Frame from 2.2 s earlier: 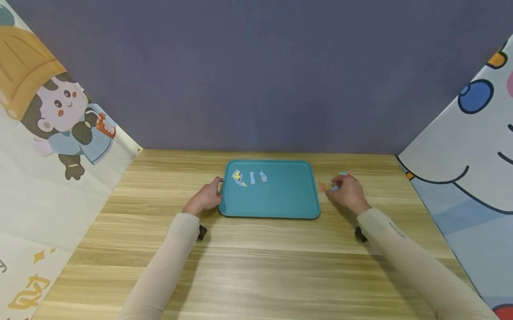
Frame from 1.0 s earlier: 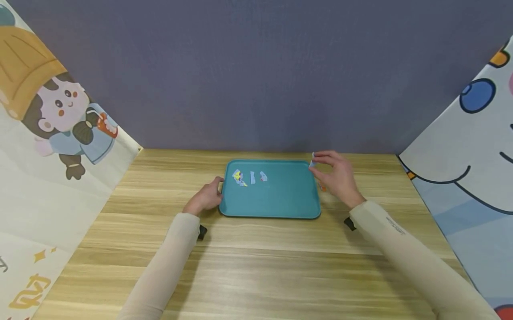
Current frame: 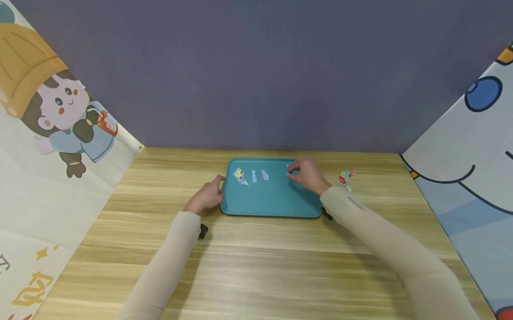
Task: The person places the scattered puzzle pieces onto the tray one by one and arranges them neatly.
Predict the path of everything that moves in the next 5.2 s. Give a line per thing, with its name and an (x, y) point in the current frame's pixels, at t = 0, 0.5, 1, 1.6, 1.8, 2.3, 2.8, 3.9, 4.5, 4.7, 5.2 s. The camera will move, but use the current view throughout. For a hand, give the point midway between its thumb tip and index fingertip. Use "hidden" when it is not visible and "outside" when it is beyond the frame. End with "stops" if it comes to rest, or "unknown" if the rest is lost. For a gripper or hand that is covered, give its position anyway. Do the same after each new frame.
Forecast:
light blue triangular puzzle piece: (289, 170) hidden hidden hidden (279, 178) stops
right hand: (290, 174) (279, 177) (279, 178) (280, 179) (282, 176) (293, 167) (312, 162) (347, 174) (346, 179) stops

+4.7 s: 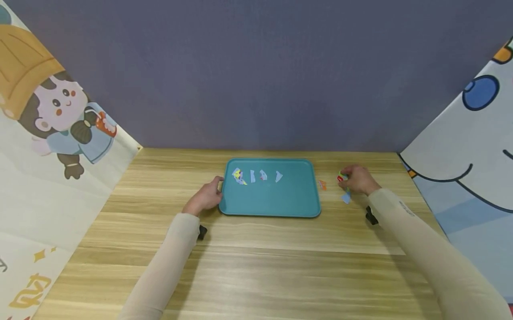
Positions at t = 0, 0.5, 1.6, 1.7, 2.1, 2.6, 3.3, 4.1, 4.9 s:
red, green and blue puzzle piece: (341, 178) (341, 178) (321, 167) (318, 168) (304, 171) (286, 176) (259, 183) (241, 199) (238, 204)
right hand: (344, 178) (344, 178) (324, 170) (320, 170) (306, 173) (287, 179) (259, 187) (241, 202) (240, 207)

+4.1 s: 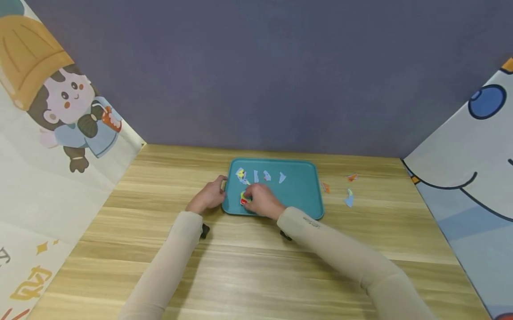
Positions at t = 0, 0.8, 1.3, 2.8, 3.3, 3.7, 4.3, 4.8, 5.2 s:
right hand: (245, 201) (243, 207) (245, 199) (295, 183) (312, 183) (321, 183) (330, 189) stops

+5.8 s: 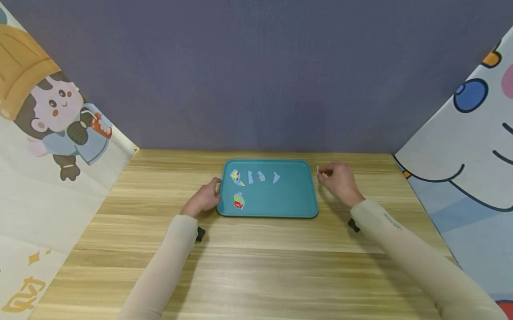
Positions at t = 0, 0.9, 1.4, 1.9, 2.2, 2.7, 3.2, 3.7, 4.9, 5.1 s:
orange puzzle piece: (318, 172) (300, 173) (288, 178) (274, 184) (264, 190) (256, 197) (256, 201) stops
right hand: (321, 173) (302, 177) (290, 182) (276, 188) (265, 195) (258, 201) (257, 202) (258, 203) (312, 180) (321, 181)

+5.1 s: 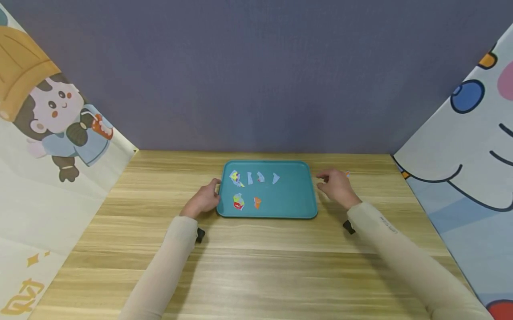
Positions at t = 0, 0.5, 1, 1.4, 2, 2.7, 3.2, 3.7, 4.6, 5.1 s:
long blue puzzle piece with yellow tip: (341, 197) (341, 197) (341, 197) (341, 197) (344, 202) (339, 194) (324, 181) (307, 184) (276, 201) (273, 203)
right hand: (321, 181) (336, 184) (339, 190) (339, 191) (343, 193) (338, 184) (326, 175) (310, 182) (275, 196) (271, 199)

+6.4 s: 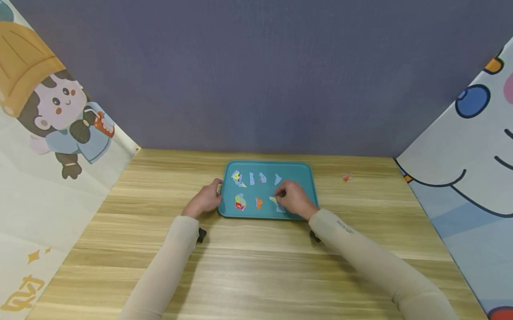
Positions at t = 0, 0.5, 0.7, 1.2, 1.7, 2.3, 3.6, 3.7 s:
small red-orange patterned puzzle piece: (346, 178) (346, 178) (346, 178) (346, 178) hidden hidden (340, 192) (340, 192)
right hand: (278, 198) (292, 187) (298, 184) (314, 180) (329, 176) (340, 174) (345, 190) (346, 190)

